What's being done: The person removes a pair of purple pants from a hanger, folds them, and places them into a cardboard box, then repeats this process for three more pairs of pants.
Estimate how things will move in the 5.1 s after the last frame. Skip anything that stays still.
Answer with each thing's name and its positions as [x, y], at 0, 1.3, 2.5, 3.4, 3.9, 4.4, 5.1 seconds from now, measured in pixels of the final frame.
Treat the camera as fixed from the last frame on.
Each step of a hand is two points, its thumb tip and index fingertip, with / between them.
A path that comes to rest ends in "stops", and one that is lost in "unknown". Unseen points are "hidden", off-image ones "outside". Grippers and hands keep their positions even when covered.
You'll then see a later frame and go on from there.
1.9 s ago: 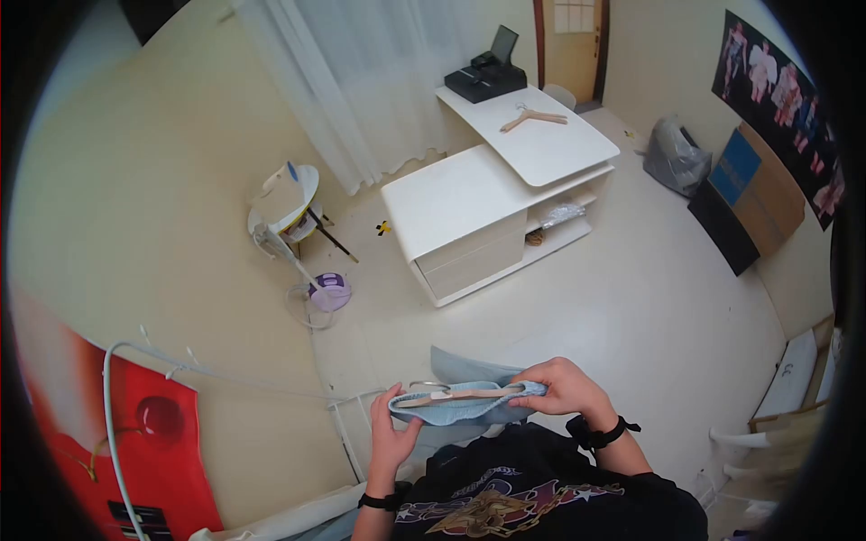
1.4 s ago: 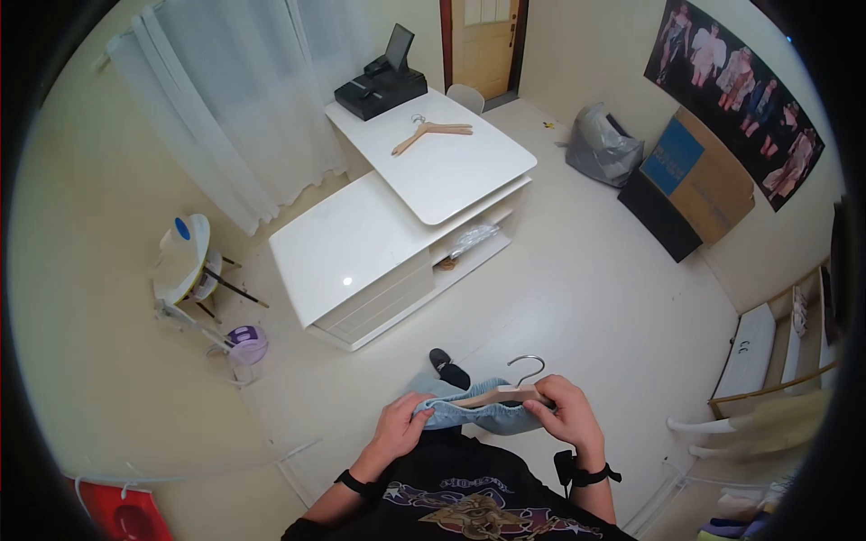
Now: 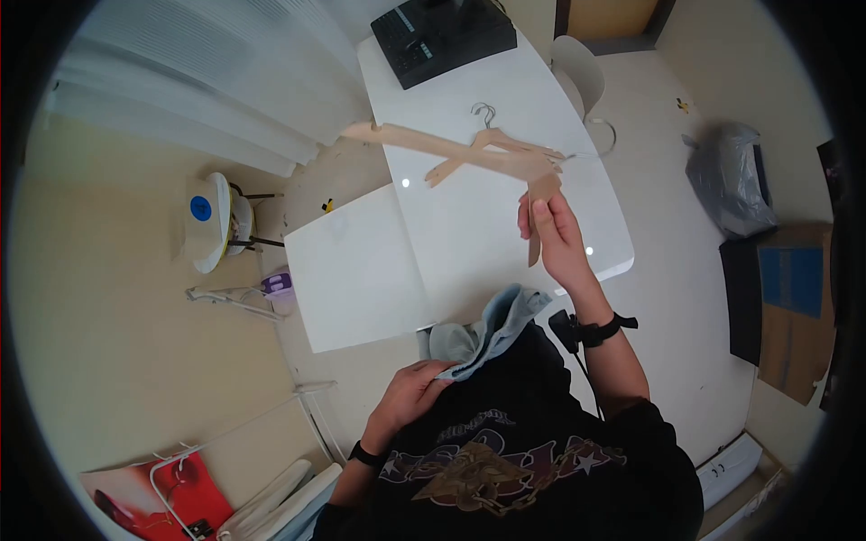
light blue pants: [484, 338] [470, 311] [559, 482] [694, 502] [710, 506] [736, 529] hidden
wooden hanger: [534, 168] [491, 137] stops
left hand: [449, 380]/[456, 363] [455, 374]/[461, 345] [513, 465]/[498, 461] [684, 507]/[674, 511] [710, 507]/[706, 510] [756, 458]/[741, 476] [782, 442]/[776, 450]
right hand: [530, 205]/[520, 206] [481, 258]/[463, 229] [599, 493]/[603, 491] [673, 519]/[693, 508] [698, 515]/[711, 505] unknown

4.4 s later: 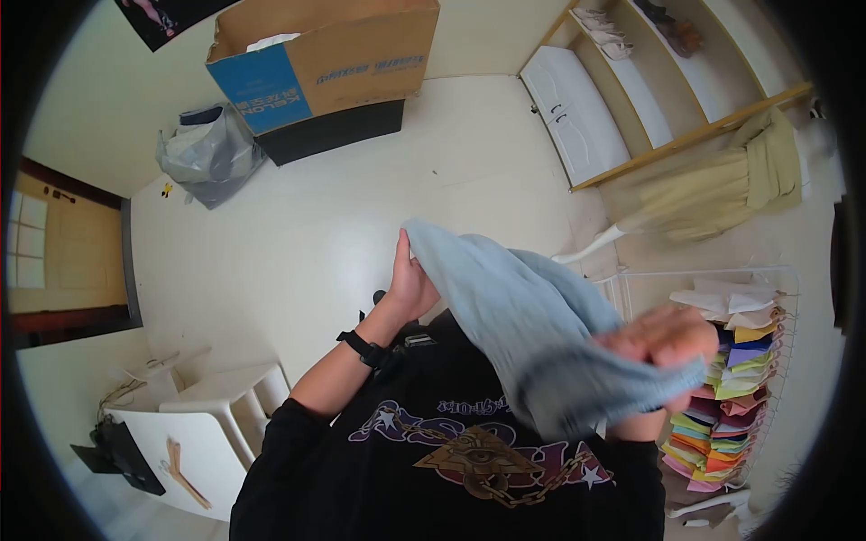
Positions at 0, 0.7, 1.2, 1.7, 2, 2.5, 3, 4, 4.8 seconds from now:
light blue pants: [534, 325] [515, 127] [432, 91] [344, 8] outside [264, 9] [260, 21] [280, 72] [236, 26]
left hand: [401, 227]/[456, 232] [423, 106]/[449, 107] [390, 41]/[414, 46] [299, 8]/[324, 6] outside [241, 1]/[247, 9] [238, 15]/[247, 19] [273, 88]/[274, 66] [203, 35]/[179, 24]
right hand: [659, 380]/[650, 358] [672, 60]/[663, 40] [450, 55]/[444, 67] outside/[378, 11] outside outside/[285, 1] [276, 6]/[281, 11] [288, 78]/[282, 55] [259, 26]/[249, 2]

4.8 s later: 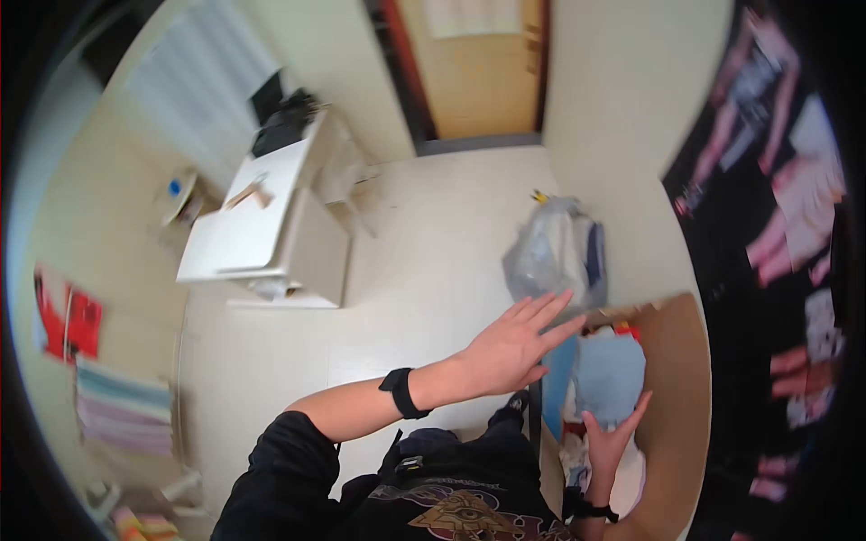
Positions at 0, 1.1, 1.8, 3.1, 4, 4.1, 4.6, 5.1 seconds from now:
white pants: [124, 371] [124, 371] [124, 371] [115, 342] [170, 384] [174, 381] [189, 397] [213, 403]
wooden hanger: hidden hidden hidden [68, 352] [101, 363] [106, 361] [122, 389] [122, 395]
left hand: [541, 369]/[582, 317] [185, 463]/[186, 467] [127, 419]/[128, 419] [112, 408]/[113, 409] [107, 363]/[105, 355] [108, 363]/[108, 360] [115, 364]/[117, 365] [130, 349]/[134, 350]
right hand: [588, 417]/[649, 391] [168, 412]/[162, 397] [122, 385]/[122, 381] [74, 355]/[74, 352] [103, 373]/[104, 368] [106, 373]/[109, 368] [121, 396]/[123, 395] [121, 391]/[126, 392]

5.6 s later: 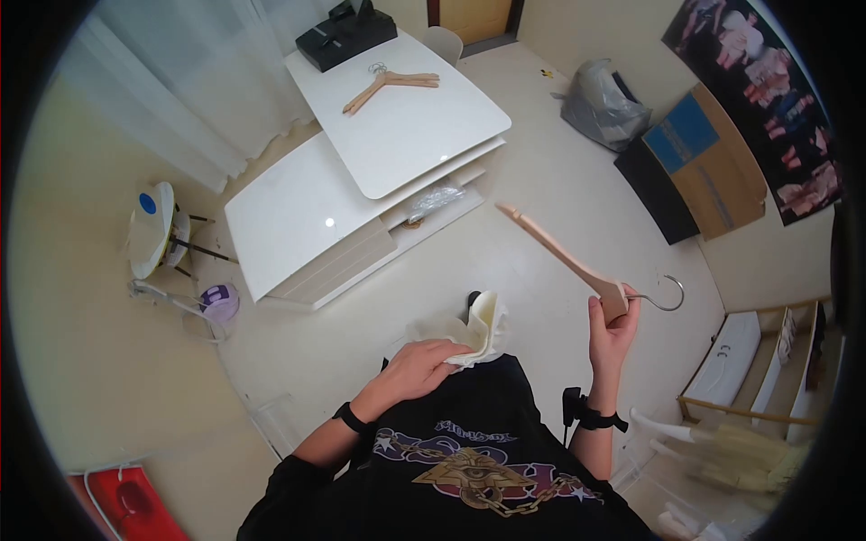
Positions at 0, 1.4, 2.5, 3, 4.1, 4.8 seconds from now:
white pants: [467, 334] [367, 98] [383, 111] [450, 169] [656, 167] [706, 156]
wooden hanger: [609, 292] [396, 77] [383, 79] stops
left hand: [455, 365]/[471, 348] [383, 148]/[380, 144] [402, 113]/[395, 105] [459, 234]/[440, 209] [623, 205]/[621, 195] [661, 175]/[671, 177]
right hand: [595, 297]/[612, 286] [402, 81]/[400, 71] [405, 138]/[372, 136] [517, 143]/[501, 140] [673, 210]/[666, 201] [697, 200]/[695, 192]

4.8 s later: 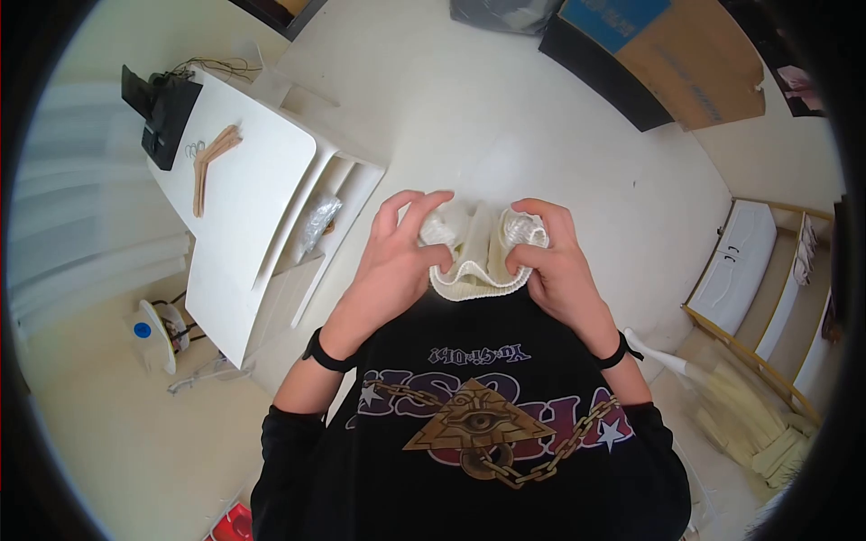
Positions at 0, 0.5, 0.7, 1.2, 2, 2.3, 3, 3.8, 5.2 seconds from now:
white pants: [480, 254] [458, 263] [456, 268] [404, 189] [649, 378] [650, 276] [702, 144] outside outside
left hand: [419, 267]/[442, 264] [443, 266]/[448, 275] [447, 232]/[440, 211] [386, 206]/[438, 231] [590, 258]/[615, 269] [609, 255]/[629, 268] [680, 83]/[708, 105] outside outside
right hand: [538, 262]/[519, 263] [473, 243]/[467, 189] [469, 246]/[463, 224] [454, 196]/[472, 178] unknown

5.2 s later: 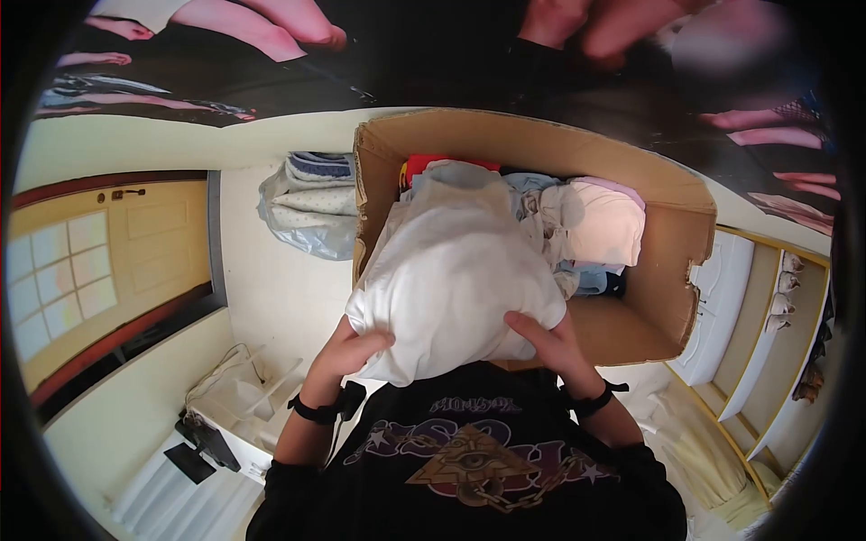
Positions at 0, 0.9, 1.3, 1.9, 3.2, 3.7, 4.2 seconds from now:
white pants: [457, 287] [465, 236] [467, 238] [468, 216] hidden hidden hidden
left hand: [386, 338]/[388, 286] [428, 262]/[409, 215] [456, 223]/[448, 191] [464, 261]/[471, 217] [555, 516]/[559, 512] outside/[547, 539] outside
right hand: [507, 316]/[511, 273] [483, 271]/[514, 238] [485, 218]/[508, 197] [512, 265]/[531, 236] outside/[508, 539] outside outside

